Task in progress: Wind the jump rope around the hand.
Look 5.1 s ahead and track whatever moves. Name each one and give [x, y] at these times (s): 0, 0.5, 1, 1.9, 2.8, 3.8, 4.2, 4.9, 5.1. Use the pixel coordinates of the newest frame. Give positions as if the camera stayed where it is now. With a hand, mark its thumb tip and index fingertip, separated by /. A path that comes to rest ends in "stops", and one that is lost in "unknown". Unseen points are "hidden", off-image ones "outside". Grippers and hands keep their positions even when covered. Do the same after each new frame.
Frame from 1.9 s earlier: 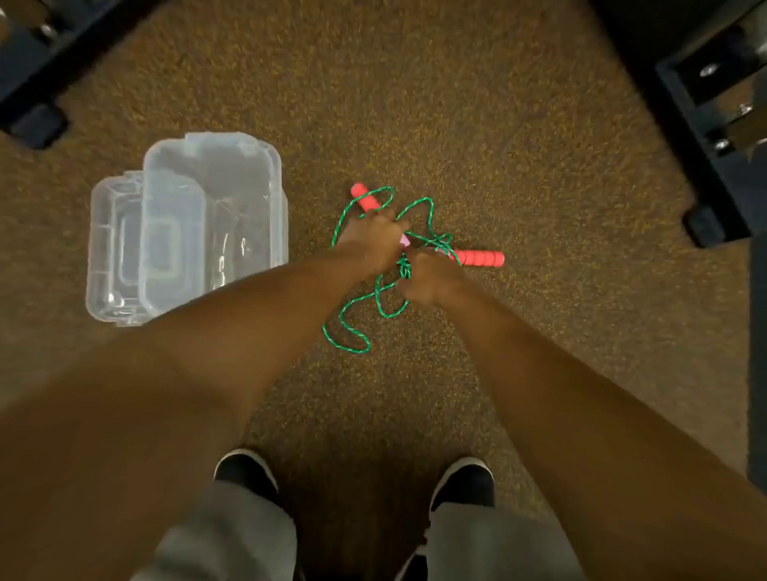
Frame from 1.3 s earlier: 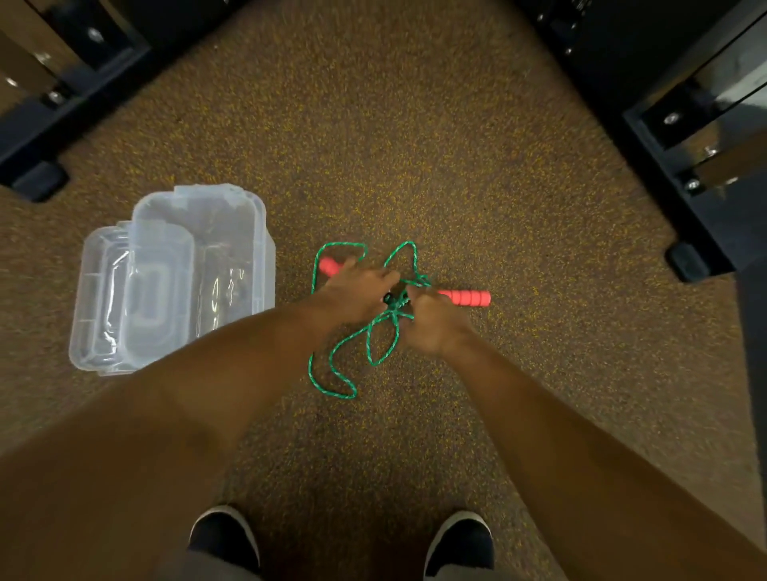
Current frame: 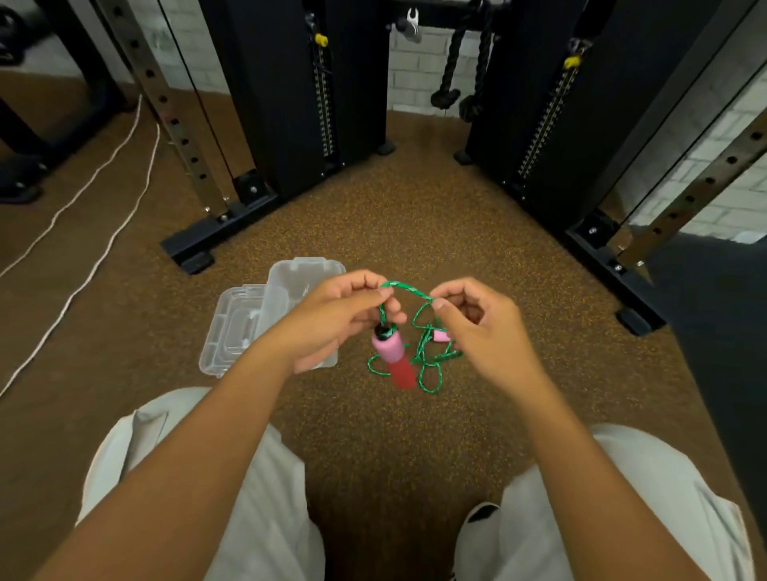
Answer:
green jump rope with red and pink handles: [405, 341] [412, 364] [406, 373] [386, 328] [402, 344] [402, 333] [407, 332] [398, 302] [398, 311]
left hand: [390, 295]/[395, 294] [425, 321]/[447, 291] [430, 311]/[444, 274] [384, 270]/[391, 218] [424, 259]/[455, 270] [412, 250]/[428, 239] [413, 244]/[441, 255] [366, 215]/[400, 203] [390, 233]/[407, 215]
right hand: [435, 304]/[430, 303] [427, 299]/[422, 295] [431, 301]/[430, 295] [397, 353]/[398, 357] [432, 306]/[428, 299] [423, 319]/[416, 314] [435, 303]/[433, 302] [409, 323]/[406, 331] [411, 327]/[405, 330]

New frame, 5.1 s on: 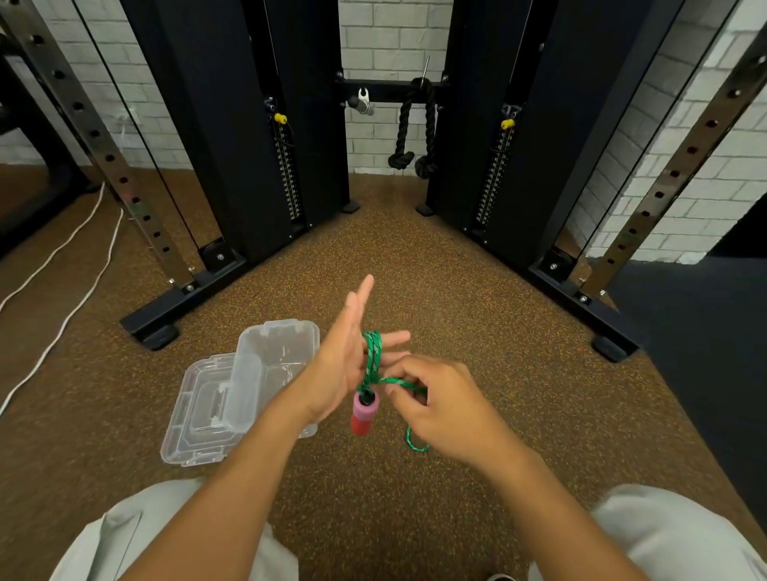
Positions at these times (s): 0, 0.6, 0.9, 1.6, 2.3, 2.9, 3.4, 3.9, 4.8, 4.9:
green jump rope with red and pink handles: [372, 374] [389, 391] [385, 388] [376, 372] [383, 391] [390, 381] [372, 354] [392, 390] [394, 369] [392, 364]
left hand: [354, 294]/[371, 273] [376, 308]/[409, 299] [345, 287]/[405, 293] [330, 280]/[363, 275] [378, 306]/[419, 302] [343, 288]/[416, 295] [331, 281]/[365, 271] [383, 307]/[424, 306] [344, 285]/[404, 290] [339, 285]/[394, 285]
right hand: [387, 388]/[381, 392] [417, 357]/[420, 351] [420, 356]/[406, 355] [384, 394]/[390, 416] [397, 373]/[398, 381] [421, 353]/[409, 362] [389, 385]/[386, 396] [399, 380]/[407, 380] [421, 374]/[415, 395] [406, 378]/[406, 403]

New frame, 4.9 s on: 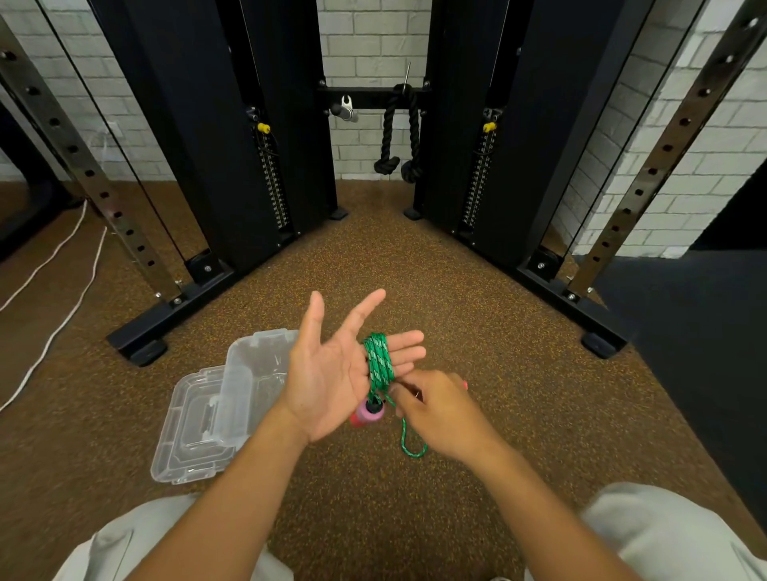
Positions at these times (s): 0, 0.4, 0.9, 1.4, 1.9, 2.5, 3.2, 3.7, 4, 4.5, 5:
green jump rope with red and pink handles: [379, 373] [363, 375] [379, 397] [378, 387] [375, 362] [354, 357] [389, 401] [388, 374] [374, 361] [373, 367] [386, 395]
left hand: [321, 295]/[378, 293] [349, 302]/[371, 287] [371, 321]/[411, 316] [324, 295]/[406, 309] [304, 290]/[359, 286] [306, 289]/[336, 275] [368, 315]/[424, 325] [323, 294]/[386, 292] [312, 294]/[359, 284] [363, 306]/[381, 297] [367, 317]/[413, 320]
right hand: [394, 385]/[395, 410] [382, 396]/[379, 412] [400, 372]/[404, 392] [408, 351]/[412, 375] [393, 376]/[399, 402] [366, 391]/[388, 417] [419, 354]/[416, 369] [409, 386]/[407, 413] [388, 398]/[392, 425] [366, 408]/[368, 423] [403, 358]/[400, 366]

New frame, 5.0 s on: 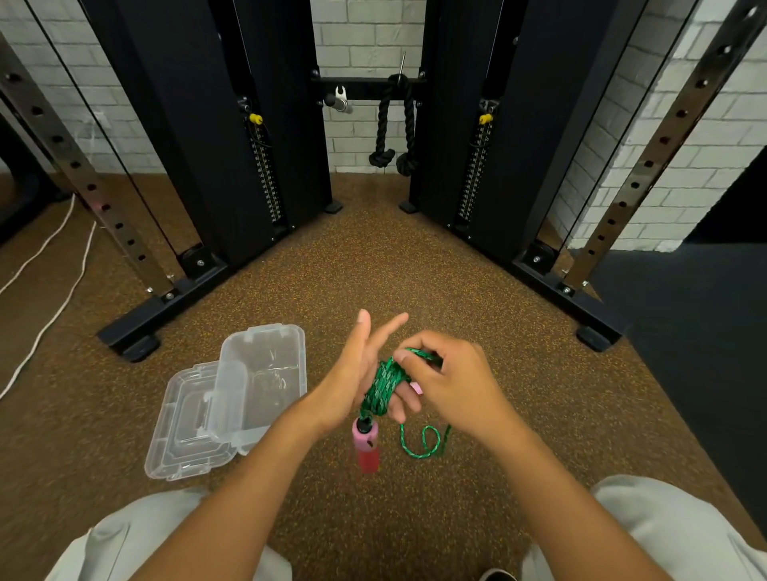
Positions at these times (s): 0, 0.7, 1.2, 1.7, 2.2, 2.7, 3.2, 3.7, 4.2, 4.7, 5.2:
green jump rope with red and pink handles: [382, 391] [377, 363] [369, 368] [384, 400] [387, 375] [362, 356] [376, 379] [379, 385] [381, 364] [363, 347] [376, 372]
left hand: [362, 311]/[408, 314] [311, 286]/[370, 284] [345, 299]/[373, 289] [369, 315]/[416, 326] [331, 290]/[396, 295] [324, 291]/[357, 279] [356, 307]/[393, 303] [351, 301]/[412, 313] [314, 286]/[379, 284] [297, 281]/[341, 272] [343, 296]/[396, 294]
right hand: [399, 352]/[396, 361] [385, 382]/[391, 407] [375, 391]/[378, 406] [395, 361]/[401, 369] [410, 380]/[400, 394] [374, 392]/[381, 412] [391, 371]/[393, 382] [403, 351]/[403, 354] [411, 359]/[404, 385] [374, 381]/[387, 405] [388, 373]/[394, 387]

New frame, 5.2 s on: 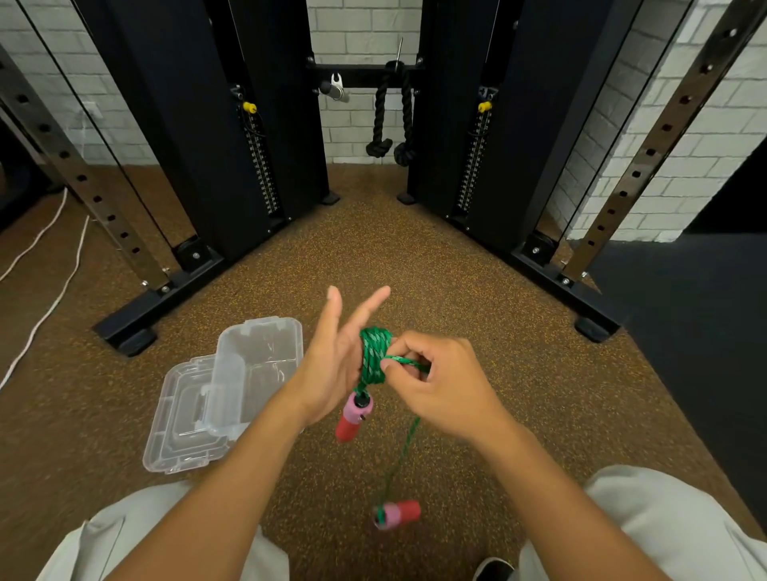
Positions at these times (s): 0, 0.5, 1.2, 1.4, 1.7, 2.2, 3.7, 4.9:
green jump rope with red and pink handles: [373, 365] [371, 384] [375, 349] [361, 343] [364, 349] [378, 380] [373, 349] [366, 352]
left hand: [339, 288]/[393, 286] [359, 300]/[417, 317] [299, 275]/[363, 270] [297, 275]/[342, 263] [333, 290]/[365, 274] [366, 306]/[408, 308] [307, 276]/[369, 276] [355, 297]/[362, 277]
right hand: [385, 366]/[391, 381] [387, 361]/[391, 365] [387, 368]/[391, 395] [374, 378]/[380, 404] [371, 384]/[378, 403] [387, 359]/[394, 369] [384, 372]/[391, 389] [365, 383]/[385, 326]

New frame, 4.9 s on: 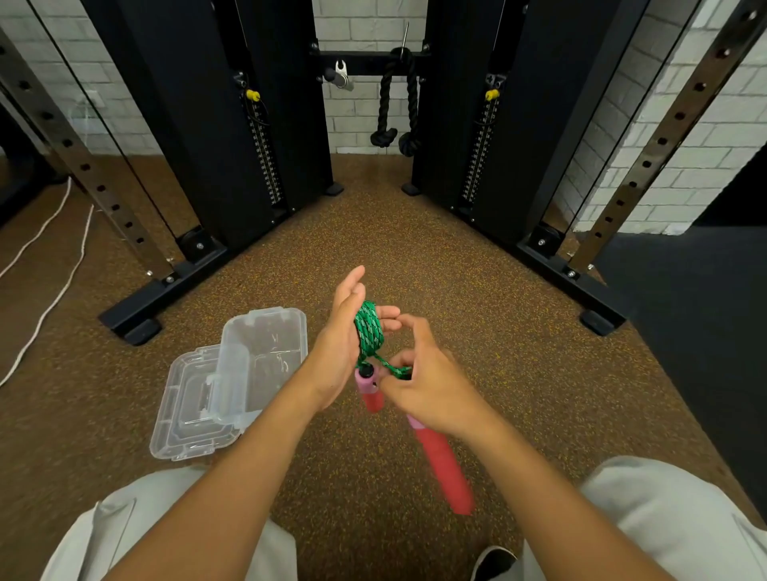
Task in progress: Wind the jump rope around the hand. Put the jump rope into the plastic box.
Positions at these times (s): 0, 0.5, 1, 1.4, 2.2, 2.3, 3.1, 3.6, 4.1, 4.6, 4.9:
green jump rope with red and pink handles: [372, 341] [382, 385] [374, 384] [381, 416] [377, 368] [372, 364] [345, 365] [312, 358] [266, 324] [260, 340] [265, 362]
left hand: [360, 286]/[367, 266] [397, 314]/[415, 366] [393, 310]/[412, 357] [414, 325]/[402, 369] [369, 365]/[381, 314] [363, 360]/[376, 310] [336, 343]/[350, 308] [306, 338]/[323, 305] [263, 306]/[270, 286] [260, 318]/[266, 305] [266, 343]/[272, 331]
right hand: [370, 373]/[390, 315] [390, 381]/[387, 348] [376, 390]/[367, 353] [381, 394]/[373, 381] [380, 367]/[380, 341] [378, 396]/[374, 370] [342, 432]/[333, 415] [303, 445]/[296, 433] [254, 384]/[251, 372] [247, 381]/[247, 375] [246, 402]/[249, 397]

